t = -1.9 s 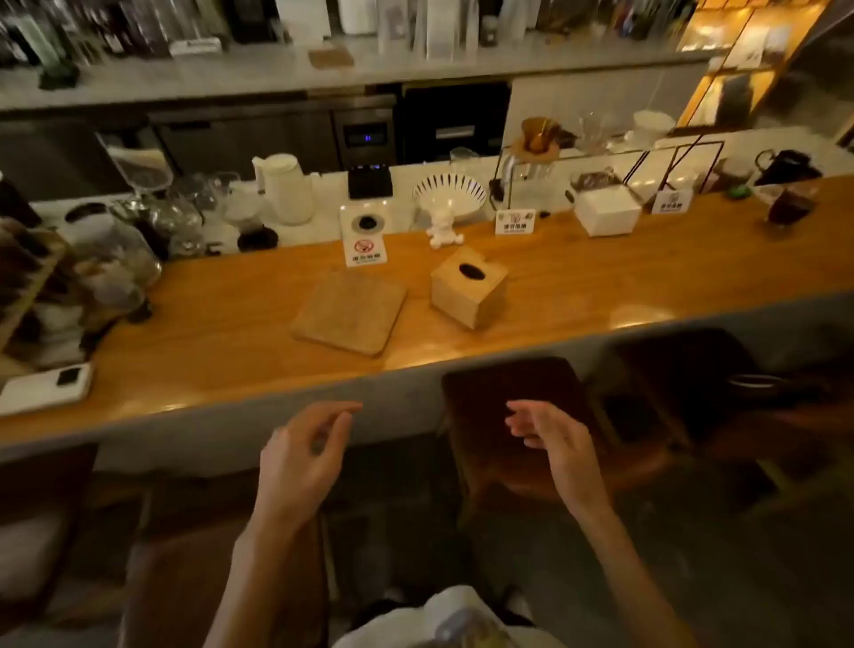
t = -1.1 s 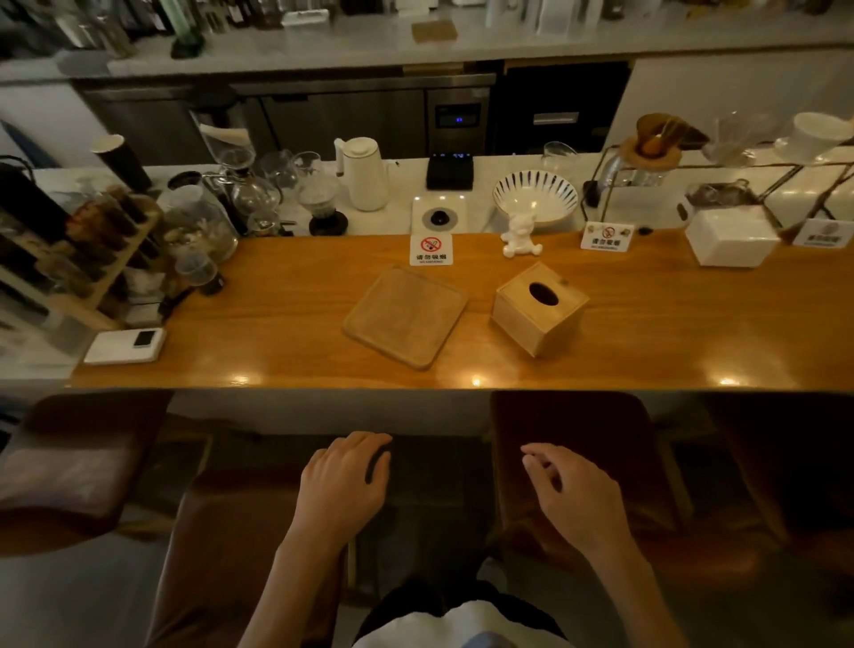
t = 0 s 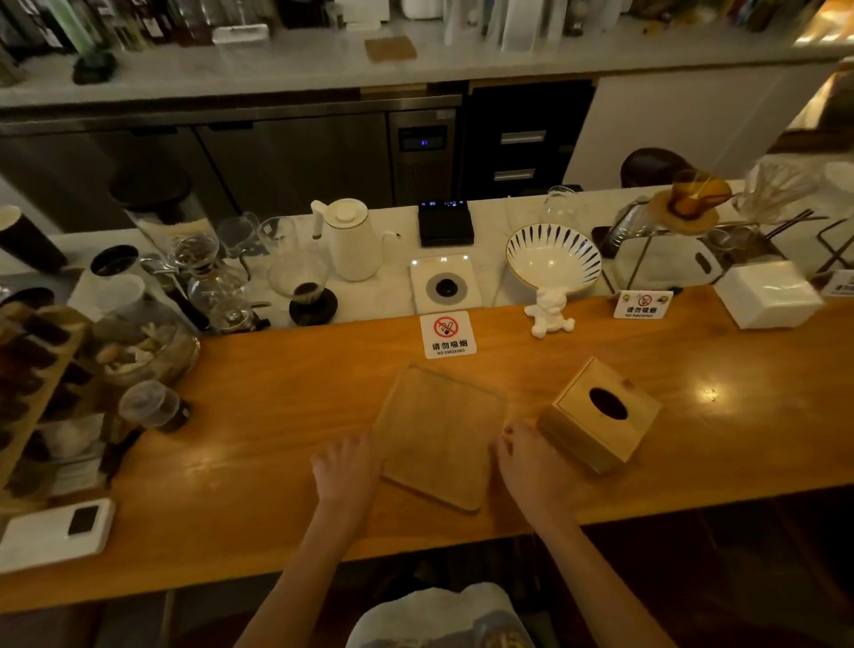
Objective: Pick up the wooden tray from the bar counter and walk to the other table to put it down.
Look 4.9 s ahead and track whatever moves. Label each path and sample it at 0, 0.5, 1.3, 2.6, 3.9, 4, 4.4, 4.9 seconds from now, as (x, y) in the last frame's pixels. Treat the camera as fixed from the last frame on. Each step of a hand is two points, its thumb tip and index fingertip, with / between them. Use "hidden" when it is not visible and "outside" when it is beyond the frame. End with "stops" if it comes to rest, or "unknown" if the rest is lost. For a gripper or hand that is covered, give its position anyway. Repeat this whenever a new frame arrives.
square wooden tray: (439, 436) (435, 436) (418, 447) outside outside outside outside outside
left hand: (378, 452)/(366, 440) (368, 441)/(366, 431) (353, 459)/(346, 439) outside outside outside outside outside
right hand: (497, 434)/(506, 436) (480, 434)/(499, 436) (475, 436)/(502, 420) outside outside outside outside outside

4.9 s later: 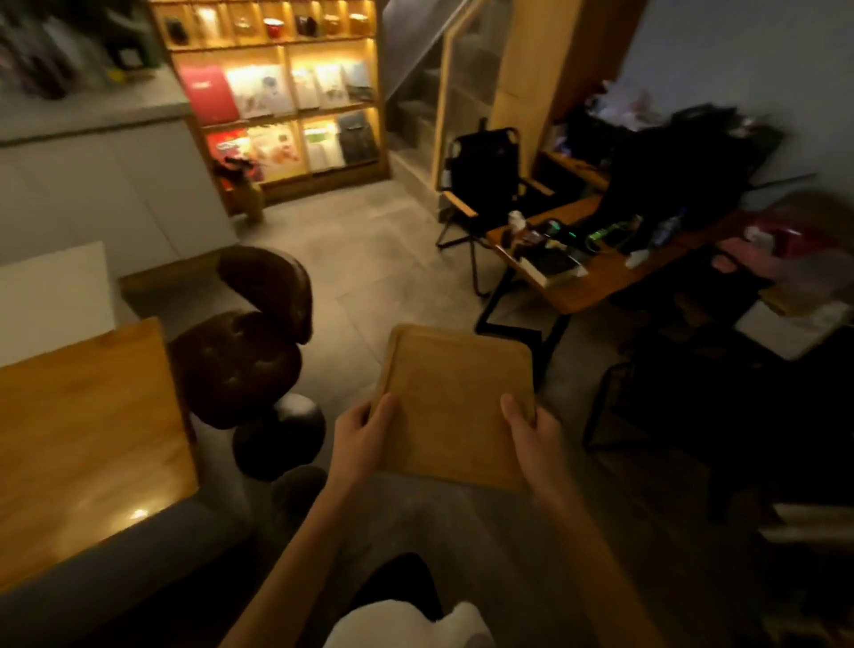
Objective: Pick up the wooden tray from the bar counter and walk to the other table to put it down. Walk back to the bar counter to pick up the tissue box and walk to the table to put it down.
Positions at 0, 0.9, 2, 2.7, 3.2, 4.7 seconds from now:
square wooden tray: (454, 406) (269, 213) (143, 334) (101, 419) (107, 422) (111, 421)
left hand: (394, 393)/(398, 403) (266, 227)/(250, 249) (135, 361)/(111, 392) (105, 456)/(78, 491) (116, 463)/(90, 494) (121, 462)/(91, 490)
right hand: (502, 394)/(497, 406) (299, 204)/(295, 212) (133, 296)/(113, 300) (90, 370)/(70, 376) (98, 375)/(81, 378) (102, 377)/(85, 380)

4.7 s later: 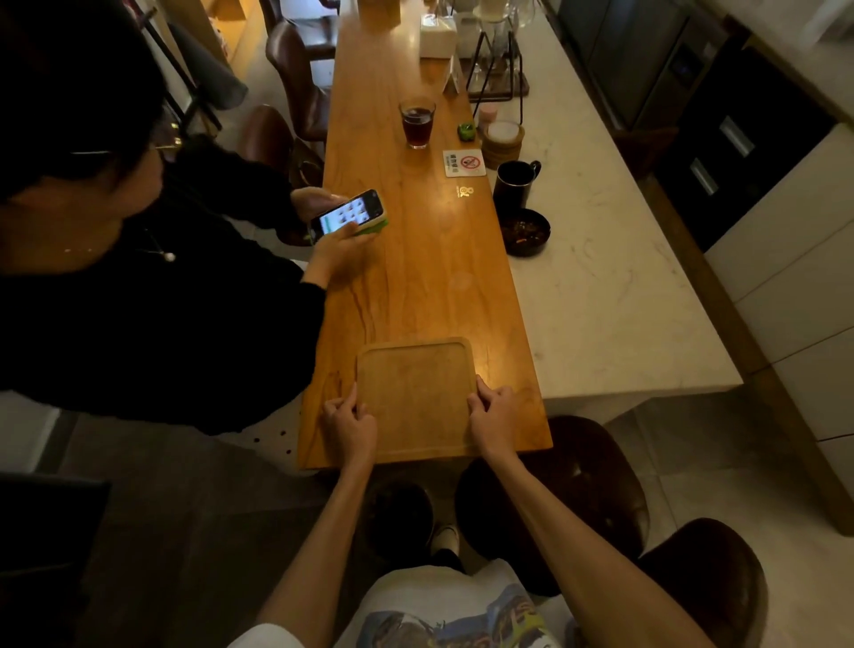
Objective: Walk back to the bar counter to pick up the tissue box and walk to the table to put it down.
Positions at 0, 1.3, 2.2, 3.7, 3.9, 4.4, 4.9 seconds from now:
square wooden tray: (416, 399) (397, 400) (406, 398) stops
left hand: (363, 408)/(351, 385) (369, 466)/(346, 416) (374, 462)/(356, 416) (375, 462)/(350, 410) (363, 471)/(332, 420) (237, 514)/(245, 539) outside
right hand: (472, 393)/(482, 377) (441, 457)/(450, 412) (448, 460)/(458, 413) (454, 460)/(474, 411) (460, 453)/(487, 414) (393, 499)/(385, 514) outside

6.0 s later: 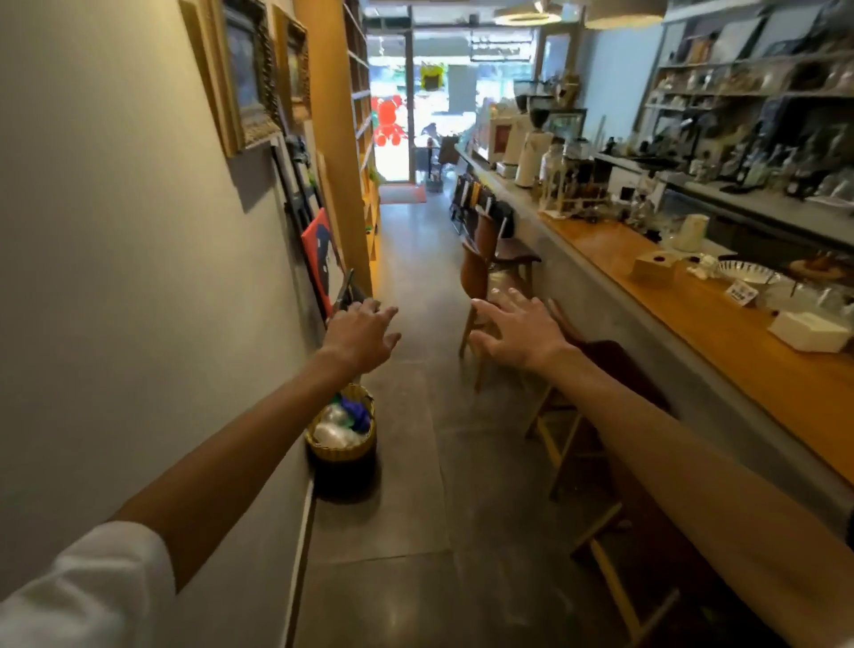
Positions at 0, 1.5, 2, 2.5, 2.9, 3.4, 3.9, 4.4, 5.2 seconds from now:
wooden tissue box: (654, 269) (654, 269) (654, 269) (655, 269) (656, 265) (666, 252) (626, 236) (541, 249) (445, 292)
left hand: (400, 335)/(395, 305) (536, 238)/(546, 236) (613, 242)/(615, 248) (657, 255)/(663, 263) (656, 249)/(662, 253) (667, 232)/(677, 246) (642, 216)/(643, 228) (546, 225)/(562, 241) (461, 275)/(457, 294)
right hand: (471, 332)/(473, 298) (558, 240)/(567, 245) (626, 263)/(620, 264) (656, 253)/(659, 265) (654, 252)/(657, 270) (660, 239)/(666, 255) (618, 222)/(623, 233) (527, 238)/(530, 252) (434, 264)/(424, 290)

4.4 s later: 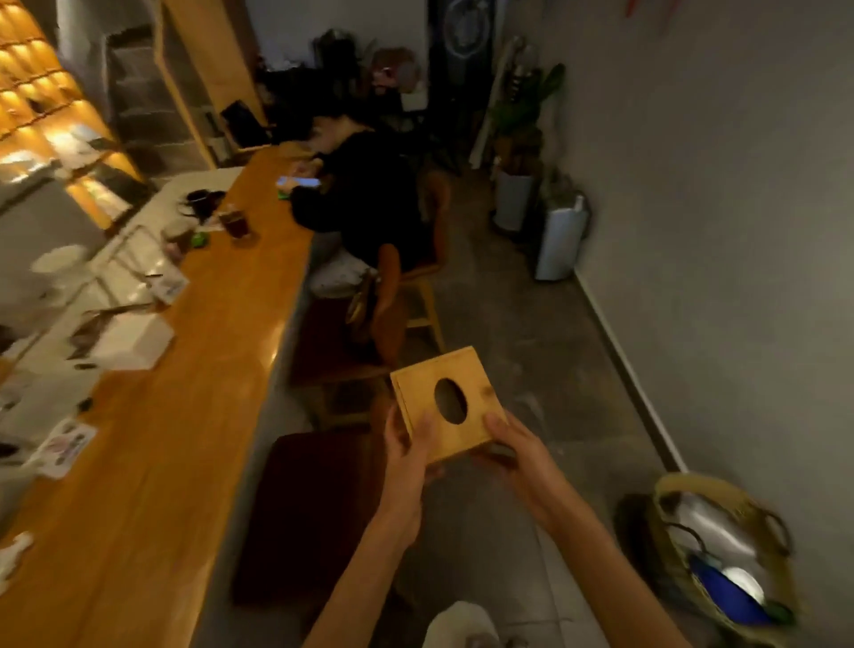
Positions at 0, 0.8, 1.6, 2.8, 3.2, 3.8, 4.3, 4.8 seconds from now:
wooden tissue box: (447, 405) (632, 318) (554, 200) (475, 83) (450, 72) (378, 70) (324, 77) (279, 85)
left hand: (431, 414)/(400, 395) (617, 295)/(609, 301) (546, 175)/(541, 187) (468, 67)/(465, 77) (445, 61)/(442, 67) (377, 58)/(368, 67) (322, 58)/(317, 71) (289, 62)/(286, 82)
right hand: (481, 421)/(472, 413) (677, 294)/(667, 297) (573, 171)/(570, 188) (499, 70)/(495, 83) (460, 52)/(456, 61) (378, 52)/(376, 62) (316, 61)/(313, 73) (277, 82)/(272, 87)

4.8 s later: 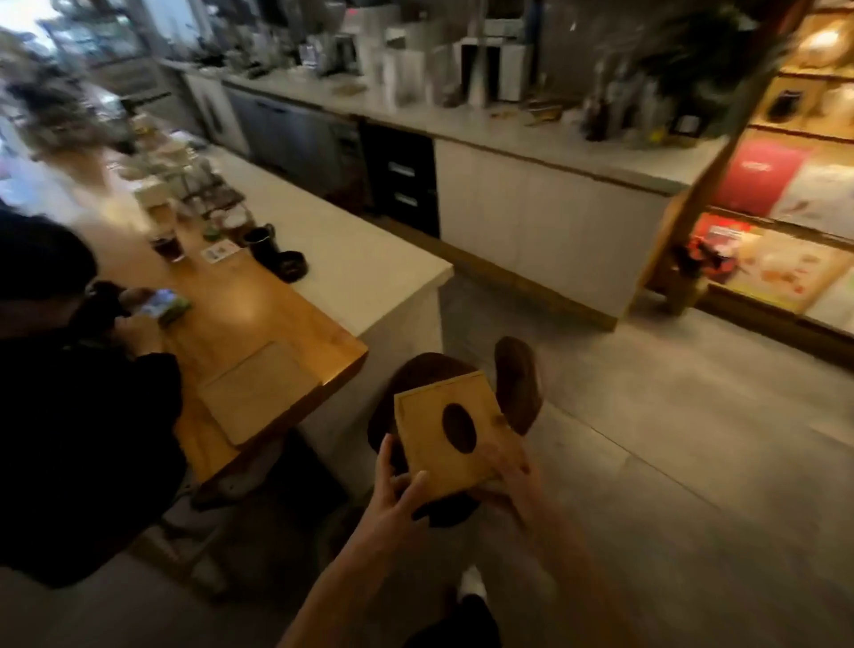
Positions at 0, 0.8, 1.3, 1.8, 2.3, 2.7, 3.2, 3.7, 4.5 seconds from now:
wooden tissue box: (454, 436) (407, 325) (350, 310) (322, 325) (322, 332) (326, 337) stops
left hand: (439, 478)/(394, 430) (376, 313)/(368, 321) (331, 296)/(313, 320) (304, 323)/(296, 322) (312, 334)/(294, 331) (338, 369)/(305, 327) (333, 378)/(306, 336) stops
right hand: (493, 446)/(492, 426) (433, 284)/(420, 303) (361, 296)/(355, 305) (330, 309)/(339, 308) (331, 314)/(334, 309) (362, 351)/(353, 333) (364, 354)/(358, 345) stops

